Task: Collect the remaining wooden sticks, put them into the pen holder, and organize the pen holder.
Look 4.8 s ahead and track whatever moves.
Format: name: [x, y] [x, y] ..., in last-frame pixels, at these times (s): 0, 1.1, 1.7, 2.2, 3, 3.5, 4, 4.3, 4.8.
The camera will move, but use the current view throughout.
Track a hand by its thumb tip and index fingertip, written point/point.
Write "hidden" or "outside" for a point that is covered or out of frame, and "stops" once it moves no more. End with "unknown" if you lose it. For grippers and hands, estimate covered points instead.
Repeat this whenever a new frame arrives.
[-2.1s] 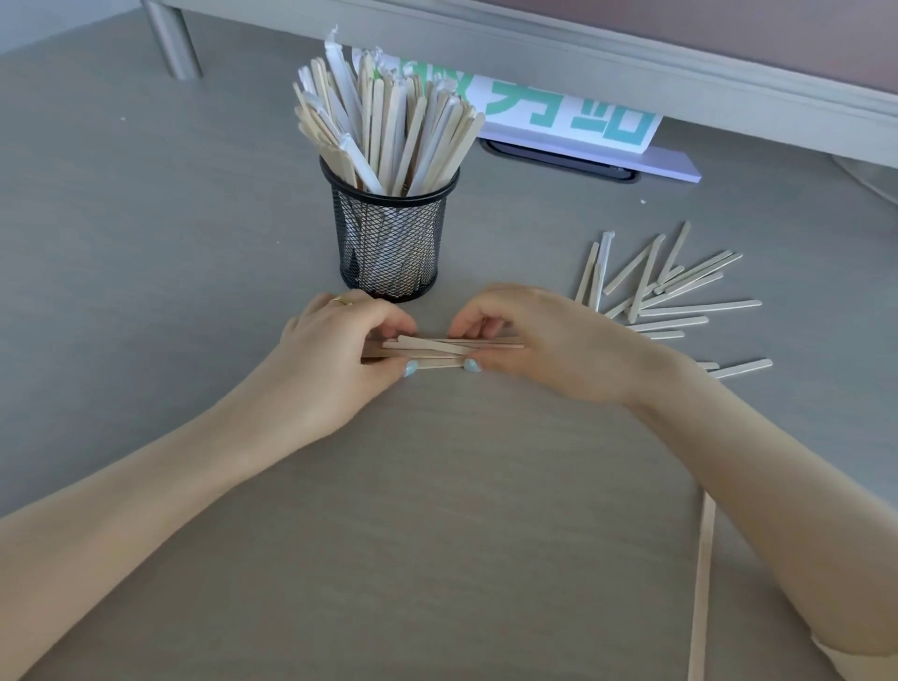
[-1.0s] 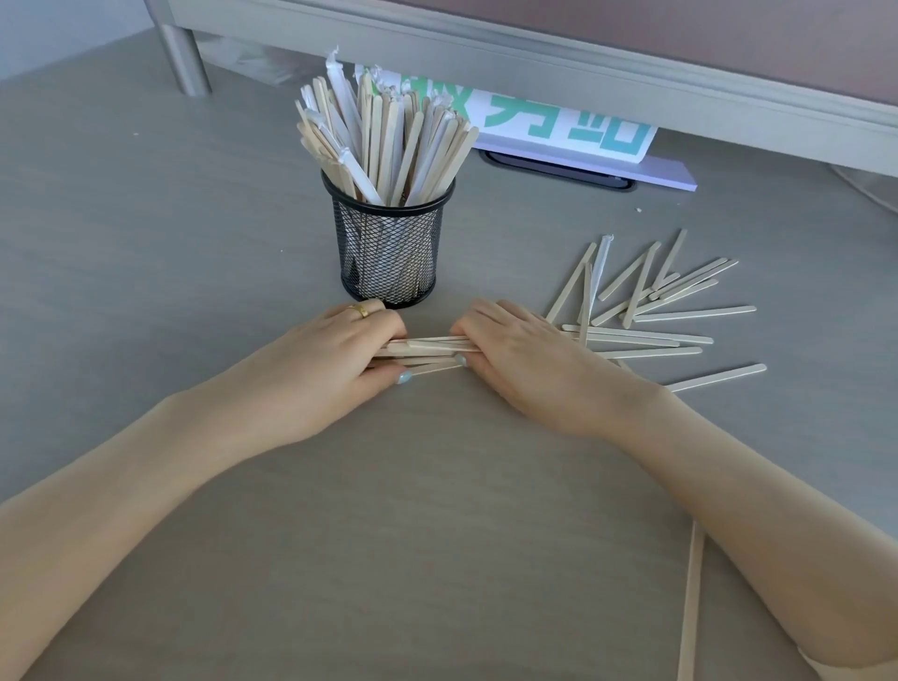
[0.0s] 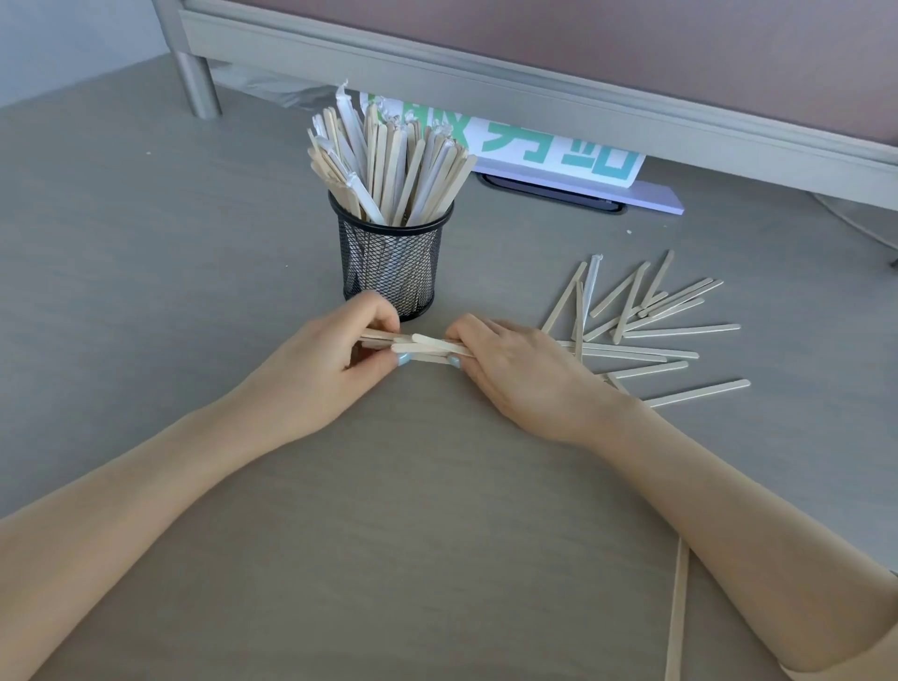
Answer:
bundle of wooden sticks: [424, 347] [433, 85] [423, 182] hidden hidden hidden hidden hidden hidden
single wooden stick: [678, 601] [678, 601] [678, 601] [678, 601] [631, 497] [667, 401] stops
left hand: [406, 346]/[398, 341] [361, 285]/[336, 252] [369, 292]/[343, 250] [418, 340]/[404, 349] [594, 420]/[577, 397] [586, 420]/[558, 309] [615, 389]/[596, 289] [598, 358]/[589, 296] [621, 386]/[633, 318]
right hand: [453, 349]/[451, 343] [403, 67]/[413, 91] [430, 114]/[410, 122] [524, 313]/[495, 277] [580, 479]/[554, 390] [672, 358]/[651, 313] [638, 367]/[628, 310] [606, 355]/[594, 342] [681, 288]/[676, 256]

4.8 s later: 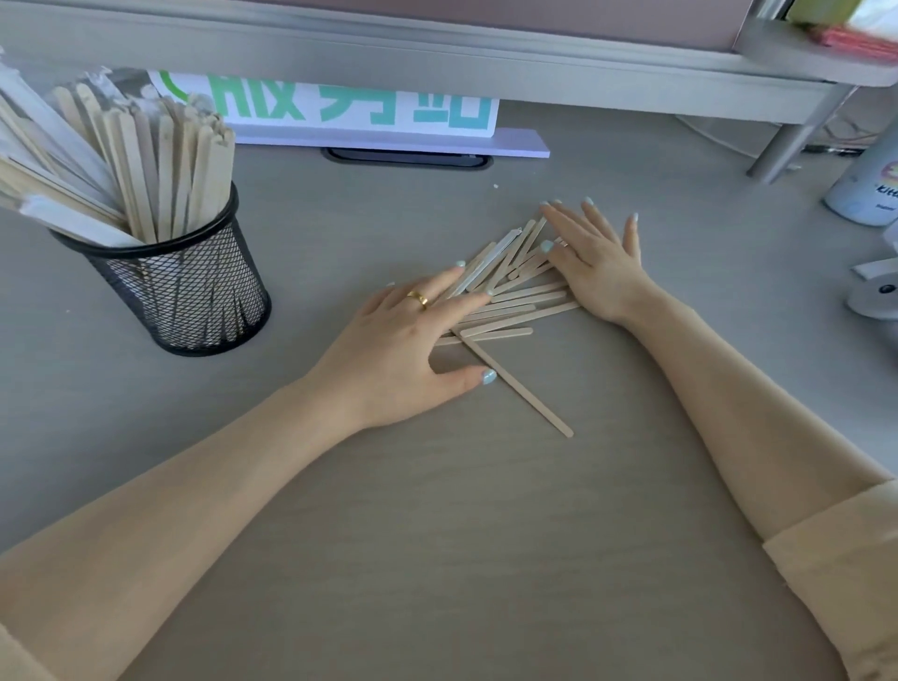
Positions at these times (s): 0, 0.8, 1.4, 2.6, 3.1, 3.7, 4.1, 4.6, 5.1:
bundle of wooden sticks: [502, 285] [450, 297] [419, 317] [390, 314] [385, 306] [422, 237] [493, 92] [452, 201] [178, 123]
left hand: [492, 366]/[495, 286] [421, 326]/[417, 288] [387, 338]/[388, 294] [373, 333]/[333, 325] [356, 310]/[327, 319] [311, 288]/[279, 228] [263, 295]/[241, 239] [179, 263]/outside [237, 280]/[62, 172]
right hand: [548, 239]/[540, 206] [456, 317]/[464, 278] [428, 336]/[450, 313] [415, 314]/[427, 306] [409, 318]/[411, 295] [421, 247]/[431, 253] [438, 64]/[472, 131] [428, 121]/[428, 186] [128, 63]/[154, 97]

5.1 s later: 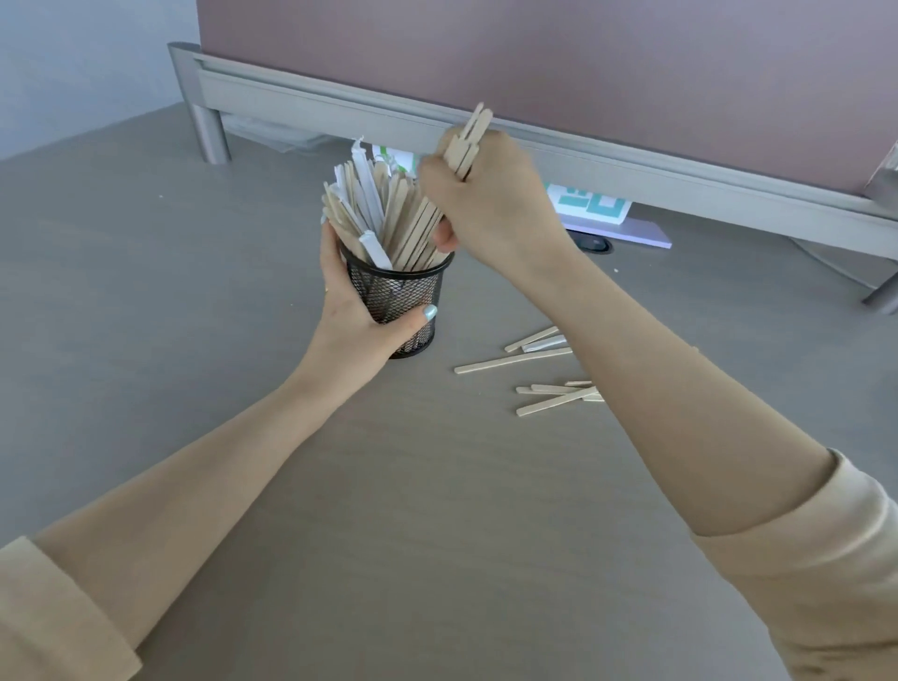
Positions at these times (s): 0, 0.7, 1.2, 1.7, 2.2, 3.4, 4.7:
bundle of wooden sticks: [442, 197] [450, 237] hidden hidden hidden hidden hidden
bundle of wooden sticks with one wrapped stick: [550, 371] [550, 371] [550, 371] [543, 384] [562, 389] [539, 386] [536, 363]
left hand: [430, 307]/[342, 213] [439, 308]/[365, 216] [429, 297]/[359, 199] [520, 423]/[504, 326] [568, 430]/[536, 335] [519, 384]/[509, 368] [529, 371]/[512, 332]
right hand: [437, 160]/[455, 184] [456, 156]/[456, 158] [568, 326]/[551, 300] [556, 379]/[550, 332] [624, 348]/[621, 325] [577, 388]/[572, 391] [558, 368]/[561, 375]

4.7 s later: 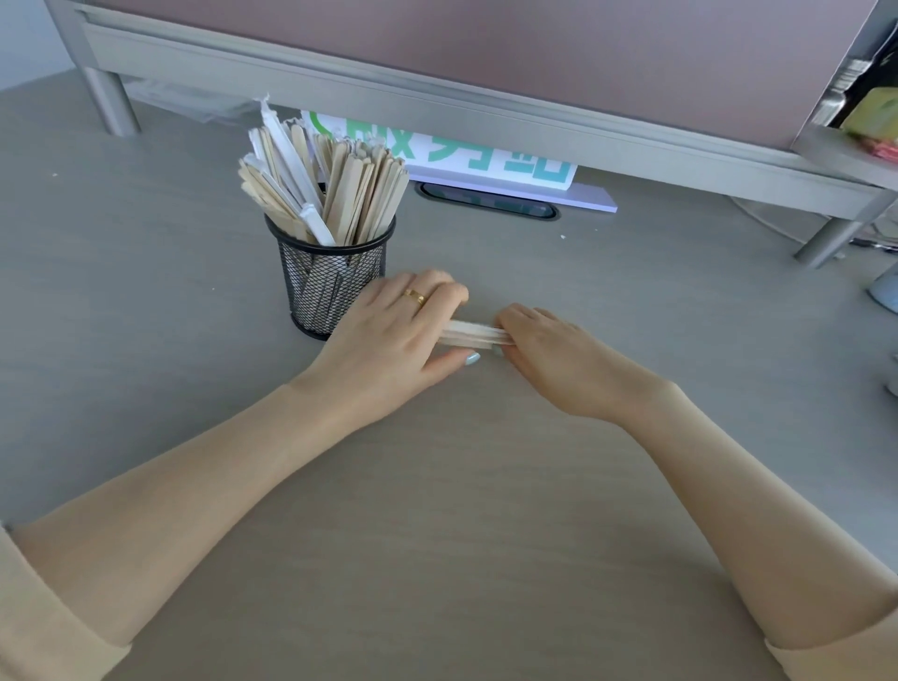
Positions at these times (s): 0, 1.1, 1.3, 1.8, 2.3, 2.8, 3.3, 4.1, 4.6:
black mesh pen holder: [333, 278] [338, 281] [343, 283] [347, 283] [387, 277] [417, 284] [435, 301] [624, 244] [620, 245]
left hand: [468, 343]/[450, 304] [366, 275]/[241, 169] [367, 285]/[269, 185] [368, 285]/[306, 206] [375, 294]/[366, 296] [374, 309]/[362, 257] [426, 346]/[398, 300] [610, 272]/[591, 252] [603, 288]/[575, 241]
right hand: [500, 338]/[505, 346] [342, 46]/[341, 36] [343, 55]/[326, 88] [427, 231]/[420, 220] [359, 330]/[390, 249] [393, 306]/[449, 239] [447, 354]/[467, 270] [630, 286]/[653, 231] [628, 283]/[645, 240]

